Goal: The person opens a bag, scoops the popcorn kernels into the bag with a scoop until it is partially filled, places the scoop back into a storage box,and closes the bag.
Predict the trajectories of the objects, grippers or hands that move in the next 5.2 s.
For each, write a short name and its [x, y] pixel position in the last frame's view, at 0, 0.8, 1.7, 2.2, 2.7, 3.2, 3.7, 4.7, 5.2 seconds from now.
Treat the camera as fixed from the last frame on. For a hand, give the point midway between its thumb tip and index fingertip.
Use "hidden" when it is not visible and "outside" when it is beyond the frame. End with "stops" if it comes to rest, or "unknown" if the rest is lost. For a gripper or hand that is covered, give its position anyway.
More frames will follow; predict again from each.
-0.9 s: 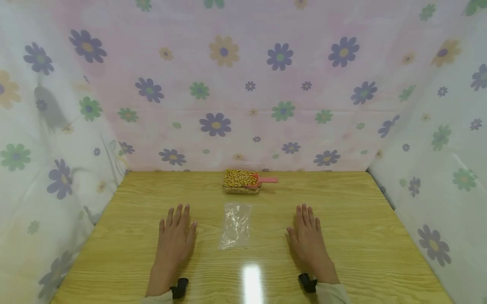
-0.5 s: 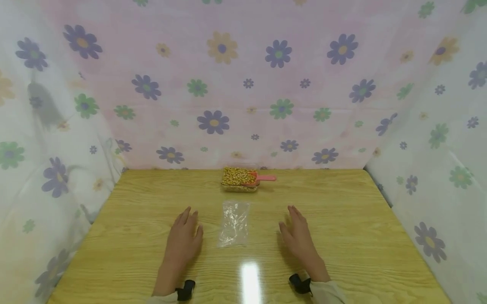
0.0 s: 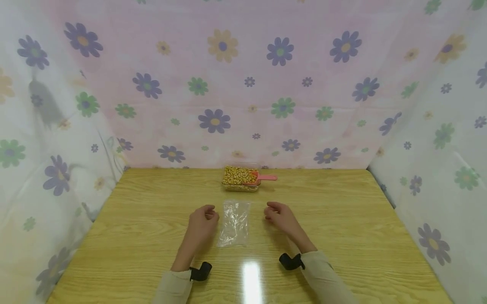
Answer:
clear plastic zip bag: [234, 224] [235, 223] [234, 220] [233, 225] [233, 225] [230, 224] [230, 222] [235, 215] [239, 205]
left hand: [212, 210] [223, 204] [223, 195] [225, 199] [226, 200] [223, 200] [216, 199] [228, 201] [227, 201]
right hand: [261, 206] [241, 205] [240, 201] [239, 206] [238, 208] [234, 211] [235, 208] [230, 215] [227, 218]

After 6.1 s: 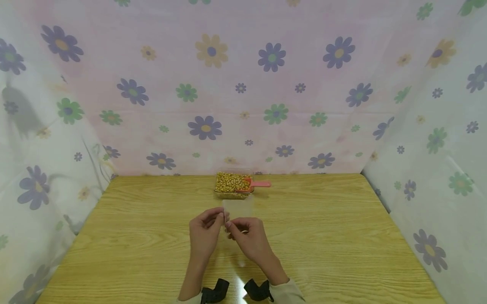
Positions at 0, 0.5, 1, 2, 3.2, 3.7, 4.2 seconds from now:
clear plastic zip bag: [236, 212] [233, 213] [228, 219] [223, 217] [232, 216] stops
left hand: [219, 211] [217, 211] [216, 211] [212, 204] [218, 205] [224, 206] [216, 208]
right hand: [220, 224] [222, 222] [226, 220] [224, 218] [234, 209] [227, 207] [232, 205]

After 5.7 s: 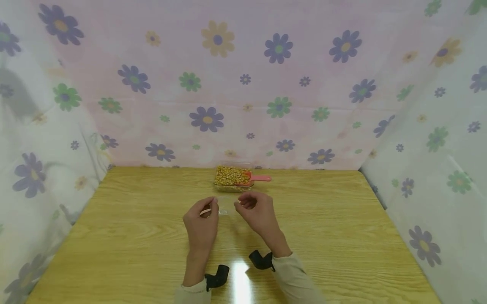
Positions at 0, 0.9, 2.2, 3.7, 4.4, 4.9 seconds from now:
right hand: [231, 202] [226, 203] [267, 169] [255, 170] [252, 176] [253, 169]

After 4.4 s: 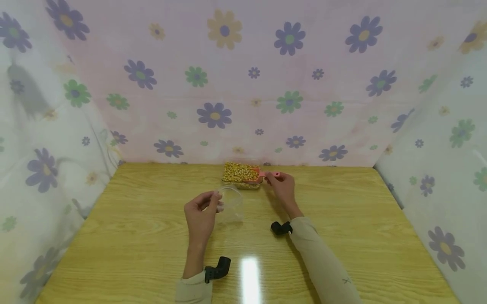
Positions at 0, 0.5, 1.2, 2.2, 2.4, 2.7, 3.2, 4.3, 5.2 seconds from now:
clear plastic zip bag: [231, 206] [229, 207] [228, 207] [230, 208] [231, 208] [232, 208] [235, 208] [237, 212] [238, 215]
pink plastic scoop: [257, 177] [257, 172] [257, 172] [256, 169] [257, 167] [260, 169] [257, 175] [257, 198] [253, 200]
left hand: [215, 193] [214, 194] [212, 193] [216, 195] [217, 195] [218, 195] [220, 194] [223, 198] [228, 199]
right hand: [261, 174] [262, 167] [265, 166] [268, 167] [270, 165] [273, 167] [275, 174] [273, 193] [267, 194]

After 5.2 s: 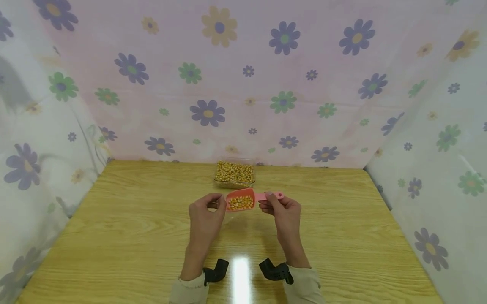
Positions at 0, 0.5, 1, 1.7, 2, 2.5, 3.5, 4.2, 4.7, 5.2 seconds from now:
pink plastic scoop: [246, 199] [244, 200] [246, 201] [246, 202] [251, 199] [257, 195] [267, 175] [259, 173] [252, 174] [245, 174]
left hand: [220, 198] [221, 197] [219, 196] [215, 195] stops
right hand: [260, 194] [256, 195] [246, 199] [244, 207] [251, 201] [264, 193] [273, 173] [260, 173] [258, 171] [251, 171]

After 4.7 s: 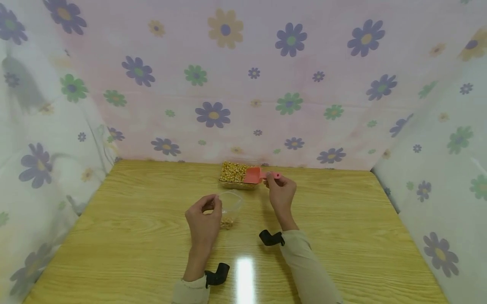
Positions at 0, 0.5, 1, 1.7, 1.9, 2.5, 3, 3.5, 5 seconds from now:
clear plastic zip bag: [229, 211] [229, 212] [230, 212] [229, 213] [230, 212] [228, 213] [227, 215] [230, 217] [234, 220]
pink plastic scoop: [256, 176] [250, 175] [250, 175] [251, 173] [249, 172] [244, 178] [243, 188] [247, 196] [249, 204]
left hand: [215, 197] [217, 198] [215, 199] [215, 199] [215, 200] [214, 200] [213, 201] [216, 200] [225, 201]
right hand: [262, 173] [256, 173] [259, 175] [263, 175] [264, 176] [261, 182] [262, 192] [266, 198] [263, 202]

